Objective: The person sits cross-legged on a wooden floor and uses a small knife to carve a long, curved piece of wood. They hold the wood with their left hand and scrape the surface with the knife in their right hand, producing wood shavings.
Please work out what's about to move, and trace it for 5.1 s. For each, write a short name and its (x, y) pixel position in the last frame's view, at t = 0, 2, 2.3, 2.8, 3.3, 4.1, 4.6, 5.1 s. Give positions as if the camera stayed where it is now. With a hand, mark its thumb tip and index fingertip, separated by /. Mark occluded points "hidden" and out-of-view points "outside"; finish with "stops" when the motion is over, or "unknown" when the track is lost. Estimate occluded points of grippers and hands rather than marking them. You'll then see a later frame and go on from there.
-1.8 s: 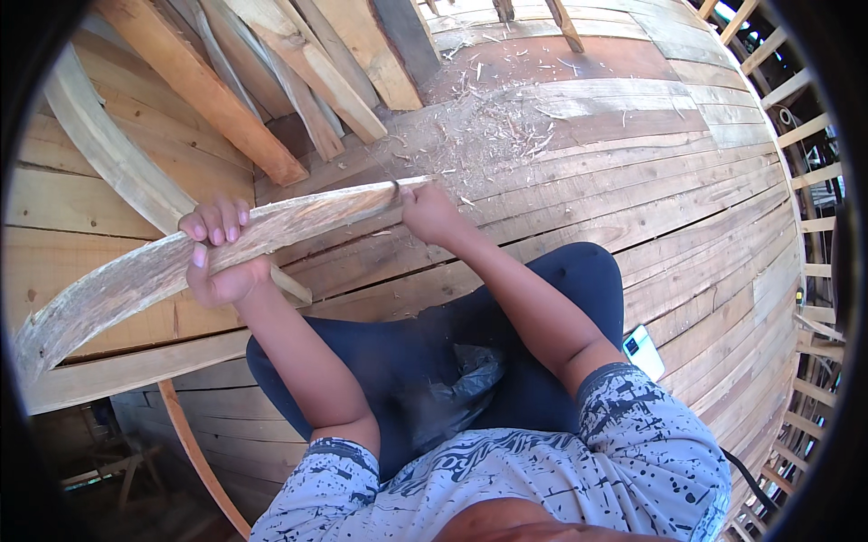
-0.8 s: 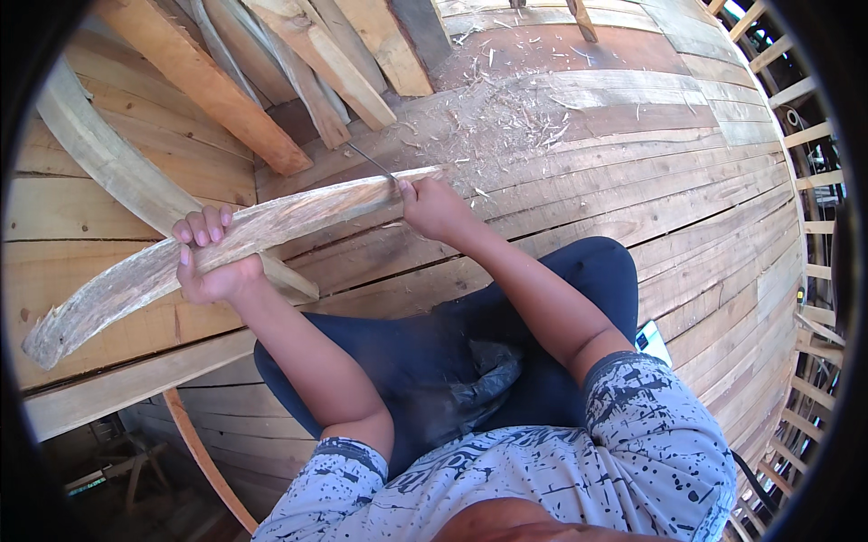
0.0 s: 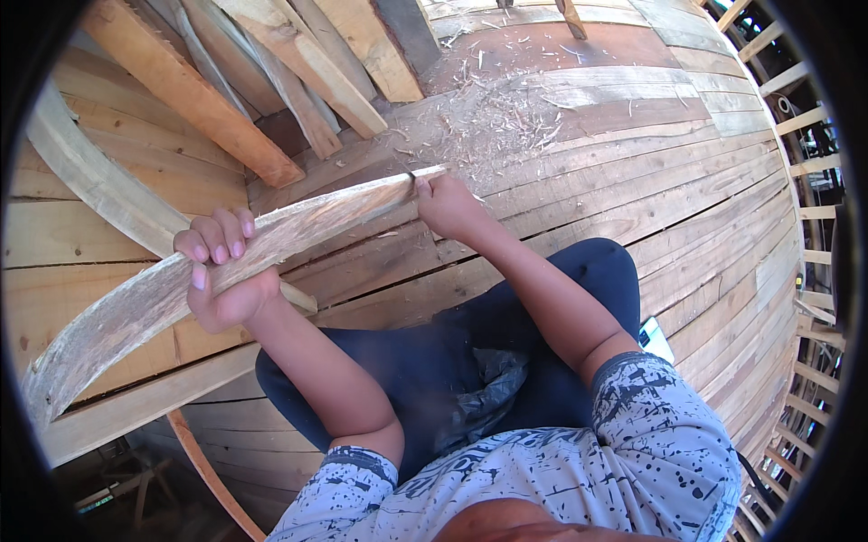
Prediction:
long curved piece of wood: (260, 240) (282, 250) (282, 253) (279, 244) (280, 255) (280, 242) (274, 250) (272, 242)
small knife: (412, 183) (397, 186) (382, 174) (432, 158) (398, 189) (439, 152) (385, 173) (429, 172)
left hand: (196, 274)/(195, 256) (225, 330)/(227, 313) (220, 331)/(226, 306) (212, 314)/(221, 292) (216, 325)/(224, 300) (213, 309)/(224, 287) (213, 318)/(216, 296) (204, 302)/(207, 281)
right hand: (421, 183)/(431, 197) (419, 185)/(433, 201) (410, 183)/(422, 202) (444, 163)/(456, 183) (413, 188)/(426, 202) (444, 169)/(454, 184) (415, 181)/(429, 197) (436, 168)/(449, 187)

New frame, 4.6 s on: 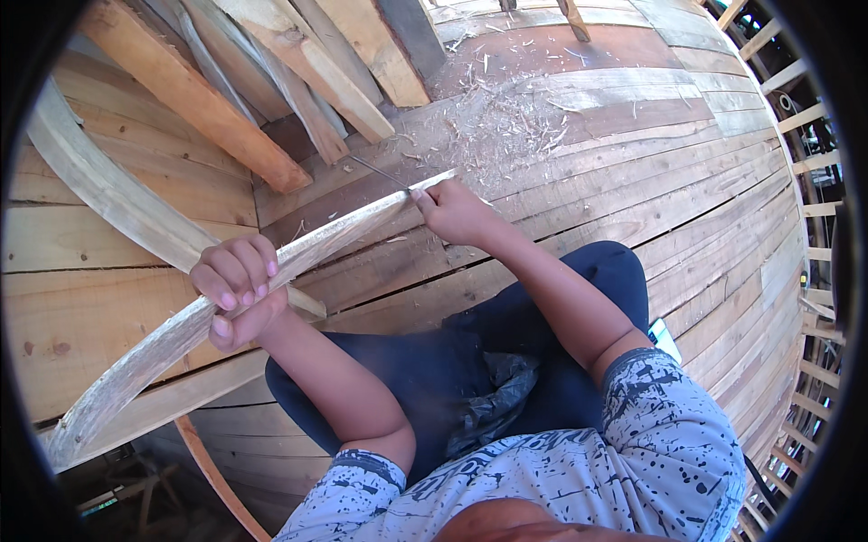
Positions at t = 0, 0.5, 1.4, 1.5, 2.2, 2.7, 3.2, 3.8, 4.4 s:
long curved piece of wood: (286, 262) (285, 253) (261, 243) (261, 240) (229, 270) (207, 279) (231, 209) (228, 187) (220, 190)
small knife: (393, 182) (437, 180) (436, 167) (422, 186) (403, 199) (332, 214) (401, 194) (357, 185) (375, 188)
left hand: (226, 331)/(228, 308) (216, 314)/(218, 292) (189, 264)/(194, 244) (192, 265)/(196, 245) (192, 252)/(189, 233) (177, 259)/(174, 257) (194, 173)/(194, 177) (180, 149)/(177, 163) (162, 158)/(166, 171)
right hand: (424, 189)/(437, 205) (444, 176)/(458, 195) (447, 179)/(455, 198) (429, 187)/(439, 203) (416, 198)/(419, 223) (360, 225)/(369, 240) (400, 201)/(400, 218) (387, 202)/(386, 223) (392, 197)/(395, 219)

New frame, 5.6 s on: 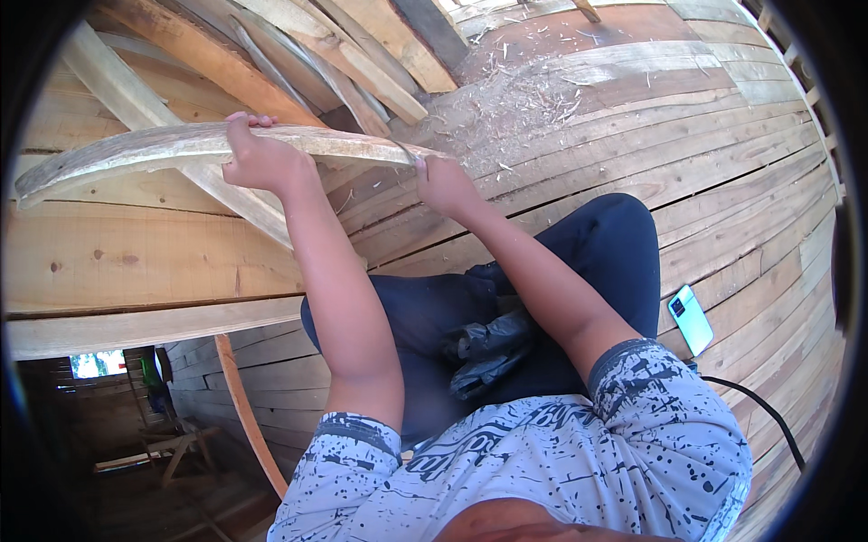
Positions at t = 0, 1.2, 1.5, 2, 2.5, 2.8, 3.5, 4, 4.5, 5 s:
long curved piece of wood: (263, 137) (269, 128) (276, 121) (275, 122) (284, 99) (283, 97) (284, 108) (278, 106) (289, 97) (290, 90)
small knife: (410, 154) (441, 151) (445, 151) (415, 138) (444, 144) (455, 145) (423, 136) (454, 146) (419, 124) (443, 139)
left hand: (244, 116)/(245, 128) (249, 105)/(250, 116) (255, 94)/(254, 104) (256, 99)/(264, 101) (271, 65)/(279, 71) (276, 63)/(271, 63) (272, 73)/(267, 72) (263, 74)/(256, 74) (278, 63)/(270, 65) (279, 53)/(278, 54)
right hand: (422, 157)/(431, 167) (445, 163)/(441, 185) (445, 161)/(439, 182) (430, 157)/(428, 182) (446, 155)/(438, 180) (452, 159)/(443, 181) (436, 163)/(428, 180) (448, 161)/(438, 179) (429, 149)/(424, 171) (441, 156)/(431, 173)

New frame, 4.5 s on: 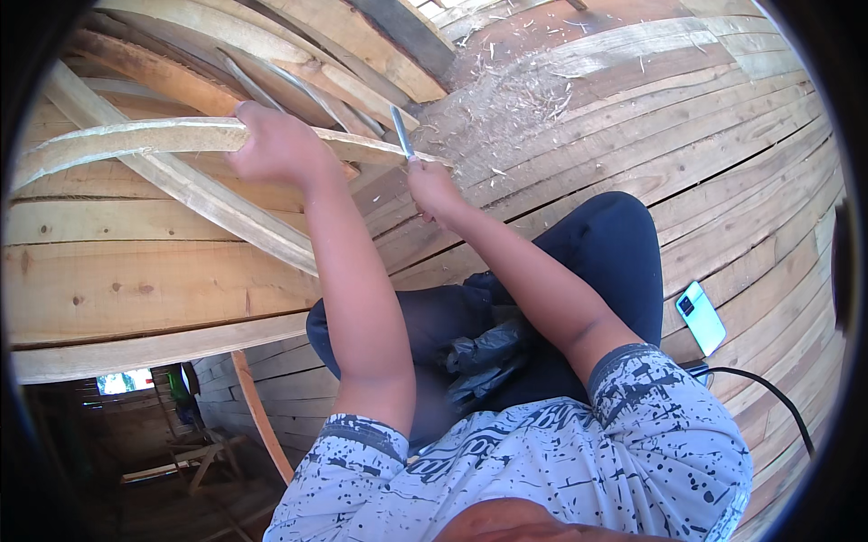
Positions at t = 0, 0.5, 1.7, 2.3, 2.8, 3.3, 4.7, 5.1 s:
long curved piece of wood: (264, 135) (263, 130) (248, 191) (240, 218) (245, 216) (258, 214) (252, 208) (254, 185)
small knife: (404, 138) (432, 150) (426, 167) (415, 168) (431, 166) (392, 176) (369, 171) (379, 167)
left hand: (248, 107)/(243, 107) (246, 98)/(247, 98) (265, 178)/(252, 167) (261, 218)/(246, 205) (260, 217)/(244, 183) (228, 236)/(243, 206) (216, 223)/(241, 194) (222, 195)/(246, 173)
right hand: (417, 162)/(414, 185) (432, 167)/(423, 185) (424, 178)/(432, 193) (421, 172)/(432, 184) (432, 172)/(440, 184) (402, 183)/(413, 198) (392, 181)/(404, 194) (399, 174)/(408, 186)

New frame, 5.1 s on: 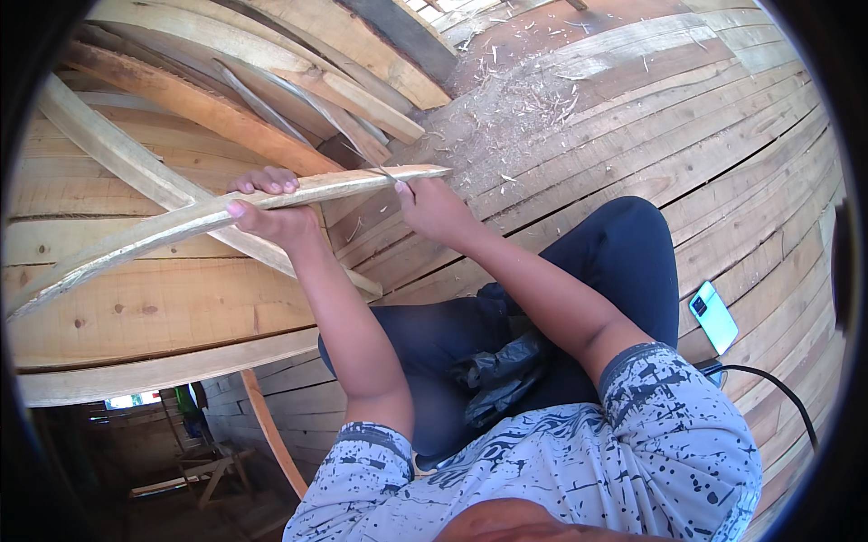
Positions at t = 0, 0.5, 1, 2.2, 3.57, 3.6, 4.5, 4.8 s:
long curved piece of wood: (260, 199) (262, 186) (259, 218) stops
small knife: (388, 175) (421, 158) (404, 173) (449, 167) (431, 168) (426, 171) (442, 170) (440, 171)
left hand: (226, 210)/(251, 186) (220, 187)/(250, 174) (221, 238)/(246, 212) (210, 216)/(241, 209) (216, 243)/(242, 213) (216, 244)/(242, 214) (213, 233)/(240, 212) (212, 233)/(239, 214)
right hand: (409, 182)/(419, 194) (434, 175)/(439, 190) (414, 178)/(424, 192) (454, 173)/(461, 187) (430, 177)/(442, 194) (429, 176)/(441, 192) (439, 172)/(450, 190) (438, 176)/(447, 192)

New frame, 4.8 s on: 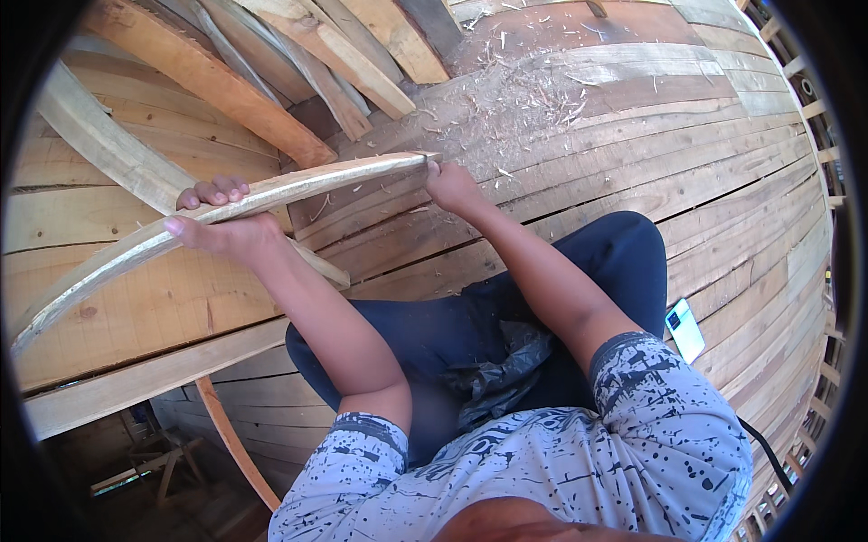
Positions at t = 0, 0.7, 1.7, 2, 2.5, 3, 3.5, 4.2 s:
small knife: (426, 160) (425, 159) (417, 162) (419, 155) (404, 161) (378, 170) (406, 160) (378, 165)
left hand: (161, 230)/(195, 202) (161, 229)/(196, 203) (158, 234)/(193, 205) (161, 257)/(194, 210) (161, 254)/(194, 214) (161, 228)/(198, 207) (163, 218)/(199, 196) (171, 221)/(206, 196)
right hand: (424, 166)/(429, 183) (427, 166)/(435, 182) (422, 161)/(428, 179) (424, 161)/(432, 176) (413, 168)/(422, 182) (385, 174)/(397, 190) (418, 166)/(427, 183) (389, 169)/(404, 190)

